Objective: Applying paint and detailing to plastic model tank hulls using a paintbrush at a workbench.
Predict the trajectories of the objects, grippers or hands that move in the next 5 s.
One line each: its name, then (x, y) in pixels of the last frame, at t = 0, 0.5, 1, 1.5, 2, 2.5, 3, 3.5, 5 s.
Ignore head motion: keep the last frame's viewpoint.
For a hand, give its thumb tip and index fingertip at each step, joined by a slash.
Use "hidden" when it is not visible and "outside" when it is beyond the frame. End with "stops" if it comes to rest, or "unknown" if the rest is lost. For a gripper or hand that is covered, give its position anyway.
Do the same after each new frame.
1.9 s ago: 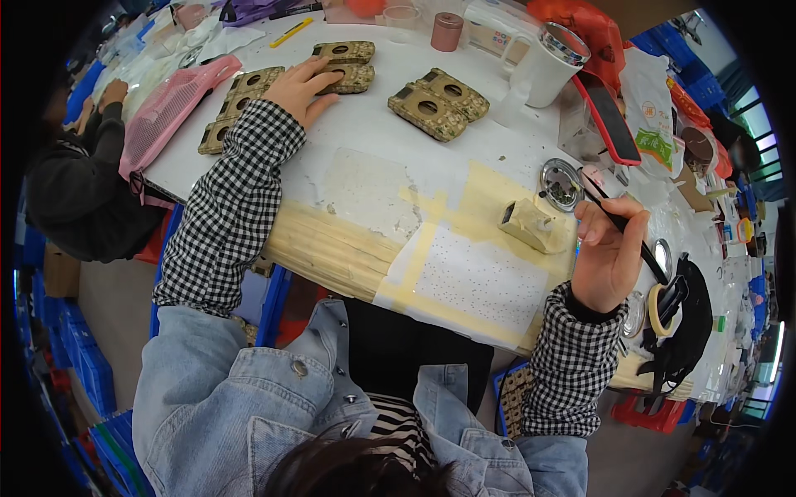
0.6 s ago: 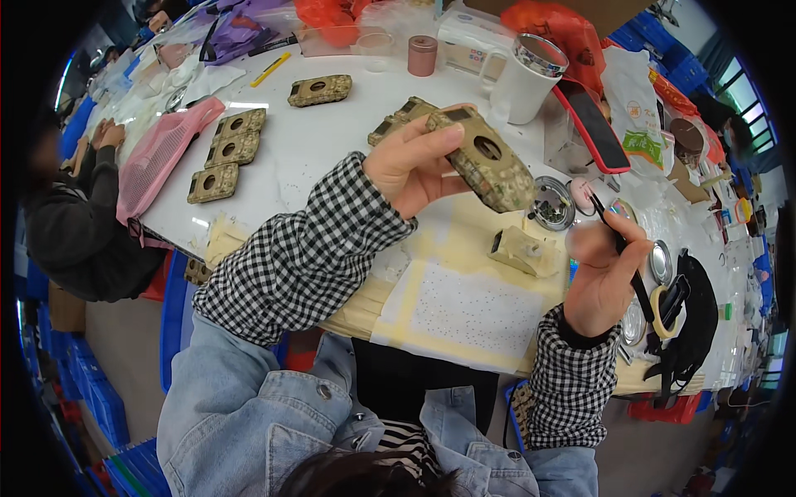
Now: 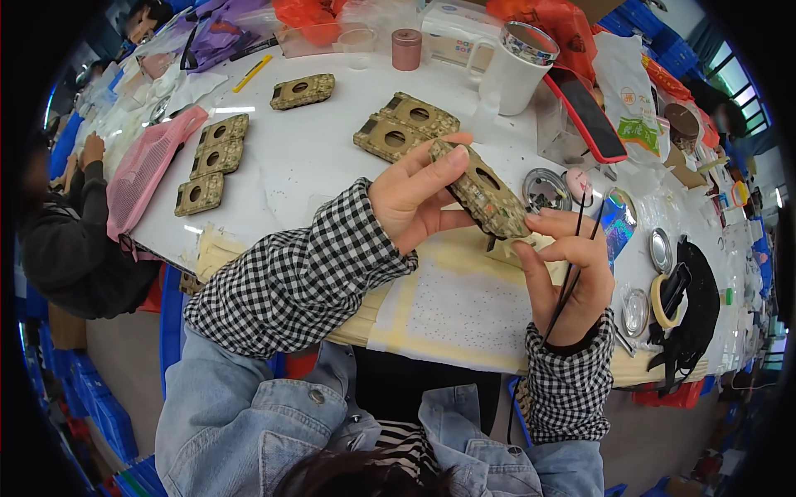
camouflage model tank hull: (481, 191) (490, 205) (488, 198) (482, 182) (484, 186) (482, 189) (480, 191) (480, 191) (490, 218)
black tweezers: (572, 265) (571, 273) (561, 278) (611, 290) (628, 260) (608, 258) (588, 253) (565, 261) (583, 275)
left hand: (450, 144)/(473, 143) (471, 173)/(492, 166) (478, 184)/(493, 149) (470, 178)/(479, 126) (474, 190)/(483, 130) unknown
right hand: (521, 247)/(550, 246) (515, 256)/(546, 266) (509, 261)/(537, 273) (565, 277)/(587, 265) (623, 230)/(608, 226) (600, 230)/(586, 227) (562, 223)/(570, 216) (537, 250)/(547, 232) (551, 251)/(555, 241)

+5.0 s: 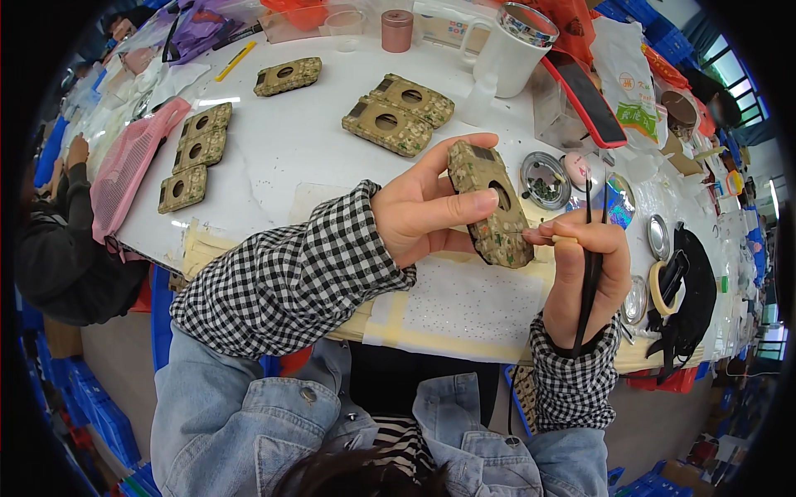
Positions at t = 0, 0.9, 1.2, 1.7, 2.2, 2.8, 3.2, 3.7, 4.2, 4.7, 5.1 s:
camouflage model tank hull: (491, 204) (487, 198) (484, 193) (491, 210) (491, 212) (485, 204) (472, 165) stops
black tweezers: (591, 265) (601, 248) (587, 250) (594, 264) (589, 261) (615, 263) (570, 257) (528, 326) (513, 296) (507, 294) (505, 294)
small thin applicator stick: (547, 236) (560, 216) (551, 214) (560, 233) (552, 232) (584, 227) (537, 223) (525, 234) stops
left hand: (490, 191)/(493, 145) (482, 175)/(483, 147) (478, 166)/(480, 145) (490, 186)/(492, 162) (491, 188)/(495, 164) (482, 178)/(487, 154) (457, 140)/(481, 145) (458, 136)/(483, 142) (473, 148)/(486, 150) (477, 154)/(487, 147) (477, 155)/(487, 150)
right hand: (558, 240)/(562, 229) (580, 215)/(586, 215) (564, 216)/(575, 213) (573, 234)/(568, 224) (562, 235)/(559, 224) (596, 226)/(590, 220) (547, 232)/(558, 219) (503, 328)/(512, 290) (481, 300)/(476, 295) (475, 298)/(471, 293) (474, 298)/(469, 293)

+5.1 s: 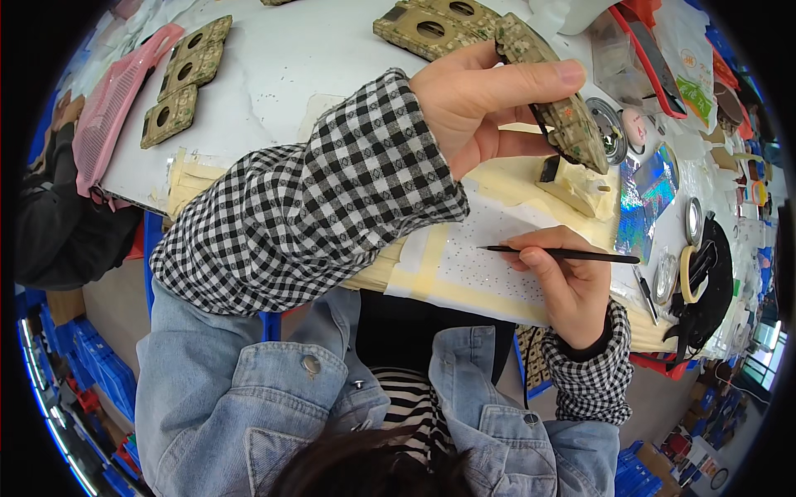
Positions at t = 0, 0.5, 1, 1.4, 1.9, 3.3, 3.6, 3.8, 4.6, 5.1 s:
camouflage model tank hull: (555, 96) (554, 96) (557, 98) (559, 100) (558, 118) hidden (554, 126) (554, 126) (565, 123) (553, 113)
black tweezers: (560, 252) (562, 251) (563, 249) (611, 263) (690, 231) hidden (678, 231) (677, 231) (700, 261) (633, 228)
right hand: (523, 252)/(516, 244) (531, 248)/(521, 244) (533, 245)/(523, 241) (593, 255)/(580, 245) (677, 210)/(663, 190) unknown

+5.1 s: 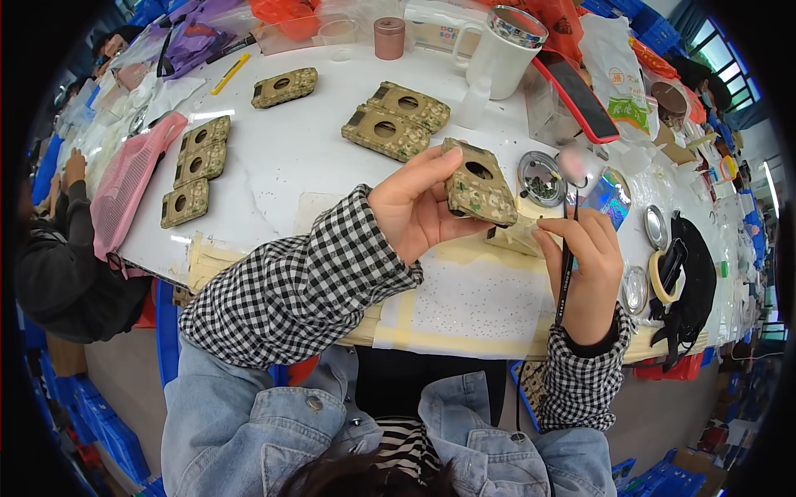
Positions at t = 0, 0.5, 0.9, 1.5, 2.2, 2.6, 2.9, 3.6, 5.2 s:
camouflage model tank hull: (479, 183) (490, 204) (493, 206) (488, 198) (482, 189) (483, 189) (483, 189) (485, 192) hidden
black tweezers: (568, 255) (600, 250) (584, 244) (582, 243) (580, 258) (592, 304) (555, 308) (548, 300) (548, 300)
small thin applicator stick: (536, 224) (554, 221) (535, 211) (532, 211) (550, 224) (538, 234) stops
left hand: (448, 147)/(479, 153) (463, 164)/(493, 166) (465, 168)/(495, 172) unknown
right hand: (547, 236)/(557, 223) (565, 224)/(570, 210) (554, 213)/(552, 205) (549, 214)/(549, 205) (564, 229)/(571, 224) (575, 298)/(593, 255) (531, 313)/(529, 300) (523, 305)/(521, 302) (524, 301)/(523, 303)

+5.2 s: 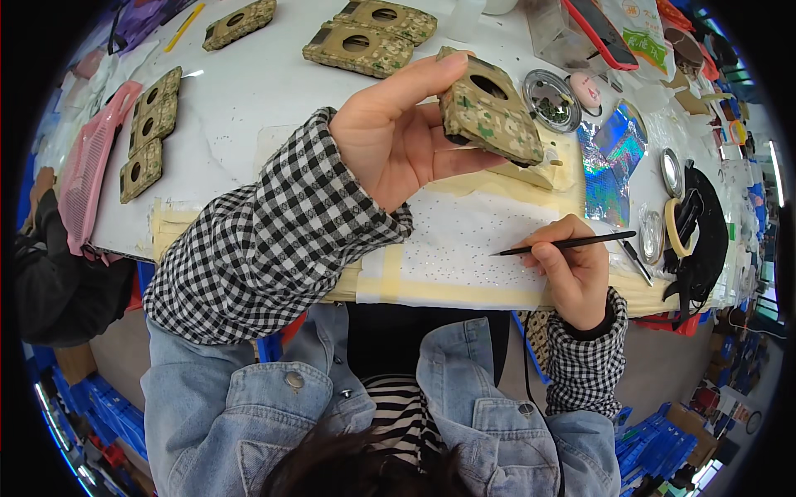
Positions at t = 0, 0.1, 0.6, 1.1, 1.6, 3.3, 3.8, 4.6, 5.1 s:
black tweezers: (565, 244) (564, 244) (566, 243) (601, 237) (637, 172) (615, 164) stops
right hand: (536, 244)/(535, 246) (536, 245)/(535, 247) (538, 245)/(536, 246) (587, 228)/(576, 232) (631, 152)/(604, 148) (590, 149)/(583, 137) (607, 146)/(582, 141) unknown

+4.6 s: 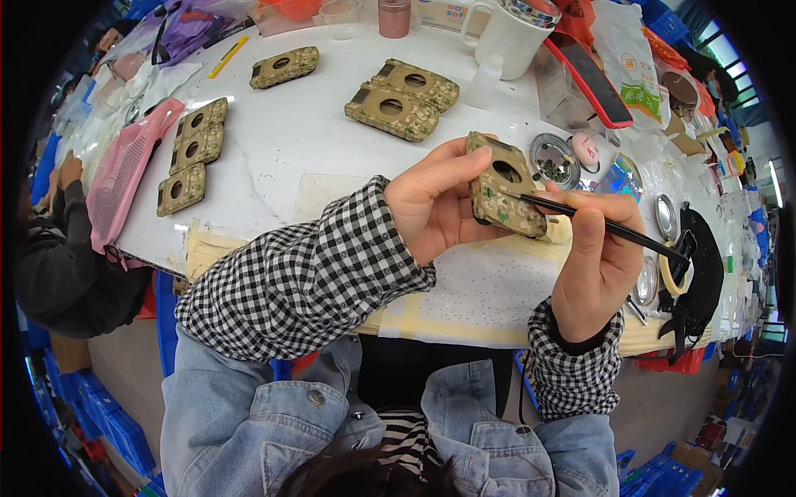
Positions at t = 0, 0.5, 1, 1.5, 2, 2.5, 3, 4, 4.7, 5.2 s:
black tweezers: (596, 222) (596, 222) (600, 223) (637, 262) (582, 254) (633, 256) (607, 232) (595, 245) (588, 302) (588, 301)
small thin applicator stick: (551, 220) (551, 220) (551, 220) (551, 220) (550, 220) (586, 219) (558, 199) (565, 208) (551, 209) (551, 209)

